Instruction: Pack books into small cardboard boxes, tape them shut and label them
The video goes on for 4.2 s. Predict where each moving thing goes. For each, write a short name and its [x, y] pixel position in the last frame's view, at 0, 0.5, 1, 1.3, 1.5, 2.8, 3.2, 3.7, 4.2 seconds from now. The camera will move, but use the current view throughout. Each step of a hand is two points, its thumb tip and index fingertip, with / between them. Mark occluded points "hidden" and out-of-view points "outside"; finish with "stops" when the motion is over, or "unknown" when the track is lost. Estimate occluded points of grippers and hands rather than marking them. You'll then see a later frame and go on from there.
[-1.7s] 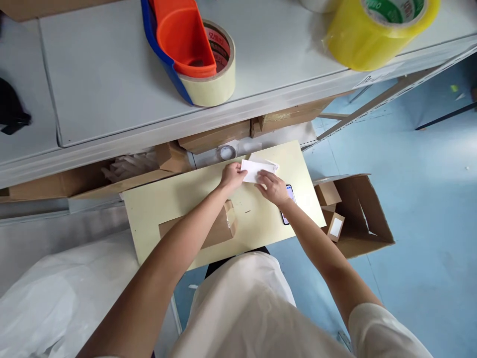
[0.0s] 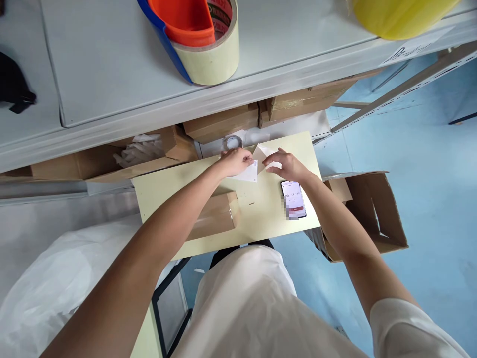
white adhesive label: [244, 171] [229, 164] [212, 214] [171, 253] [115, 317] outside [103, 332] [164, 263] [200, 238]
white label backing paper: hidden hidden hidden hidden hidden hidden [130, 316] [122, 262] [97, 182]
left hand: [254, 162]/[251, 166] [236, 150]/[235, 155] [200, 219]/[203, 212] [164, 270]/[176, 254] [129, 326]/[149, 298] outside/[136, 344] [115, 329]/[126, 323] [83, 267]/[89, 264] [84, 186]/[87, 188]
right hand: [266, 170]/[265, 168] [283, 170]/[272, 171] [229, 198]/[233, 181] [173, 276]/[171, 257] [151, 318]/[130, 317] outside/[121, 349] [150, 309]/[160, 299] [195, 257]/[205, 254] [224, 238]/[229, 238]

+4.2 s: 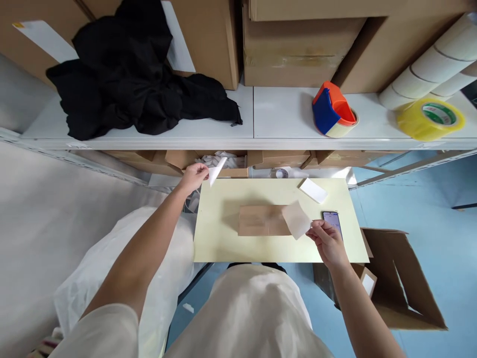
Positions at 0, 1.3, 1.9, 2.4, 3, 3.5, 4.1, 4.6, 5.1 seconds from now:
small cardboard box: [265, 220] [265, 220] [265, 220] [265, 220] [265, 220] [265, 221] [290, 253] [424, 325] [462, 320]
white adhesive label: [297, 220] [282, 236] [269, 225] [266, 220] [266, 220] [266, 220] [292, 253] [432, 330] [466, 321]
left hand: [211, 170]/[209, 173] [264, 237]/[262, 238] [253, 227]/[253, 228] [252, 222]/[248, 215] [263, 232]/[264, 212] [252, 227]/[239, 207] [269, 248]/[262, 225] [411, 308]/[392, 280] [461, 302]/[432, 279]
right hand: [314, 223]/[313, 227] [306, 235]/[303, 230] [286, 221]/[286, 223] [283, 217]/[282, 218] [264, 232]/[268, 212] [280, 221]/[295, 210] [327, 276]/[326, 258] outside outside

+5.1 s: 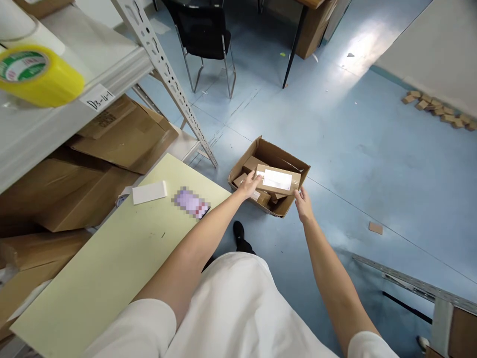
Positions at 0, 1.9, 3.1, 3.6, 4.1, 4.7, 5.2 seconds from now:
left hand: [262, 176]/[256, 172] outside unknown

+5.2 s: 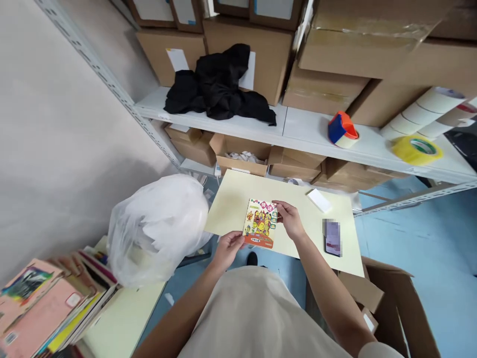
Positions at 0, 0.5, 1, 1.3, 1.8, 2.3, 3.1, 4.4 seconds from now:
small colorful cartoon book: [261, 223] [270, 210] [267, 203] [271, 204] [274, 201] stops
left hand: [246, 238]/[246, 236] [254, 224]/[252, 222] [251, 215]/[249, 213] [254, 212]/[252, 211] [256, 208]/[261, 214] [264, 210]/[264, 210] [264, 215]/[265, 212] [262, 211]/[264, 211]
right hand: [276, 204]/[271, 204] [287, 196]/[282, 198] [287, 193]/[283, 194] [292, 195]/[286, 190] [288, 193]/[286, 192] [294, 192]/[288, 187] [298, 189]/[291, 188] [291, 190]/[289, 191]

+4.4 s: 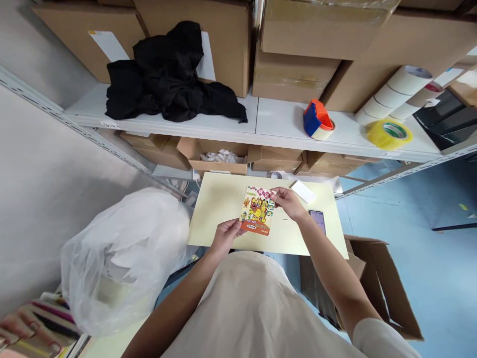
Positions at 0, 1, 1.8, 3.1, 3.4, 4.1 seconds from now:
small colorful cartoon book: [257, 211] [232, 209] [213, 187] stops
left hand: [242, 223]/[245, 220] [225, 220]/[222, 212] [208, 195]/[208, 191] [238, 201]/[237, 195] [298, 160]/[292, 154] unknown
right hand: [270, 196]/[269, 195] [239, 211]/[240, 210] [217, 191]/[217, 191] [262, 204]/[261, 201] [328, 145]/[330, 143] [333, 144]/[334, 139]

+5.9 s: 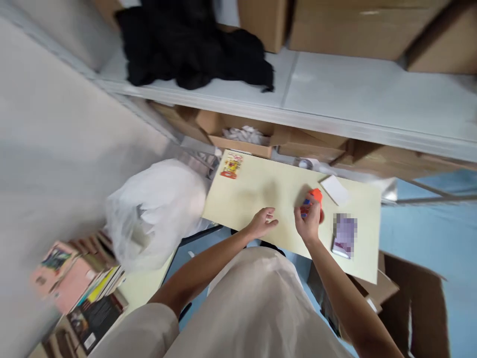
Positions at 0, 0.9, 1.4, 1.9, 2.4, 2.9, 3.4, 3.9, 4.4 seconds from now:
white foam wrapping sheet: hidden [159, 220] [115, 220] outside [95, 166] [226, 188] [251, 206] [256, 211] [248, 208]
left hand: [277, 222]/[275, 211] [155, 227]/[152, 213] [113, 227]/[121, 218] outside [110, 214]/[86, 169] [182, 195]/[185, 188] [207, 185]/[212, 185] [220, 187]/[224, 183] [230, 215]/[227, 198]

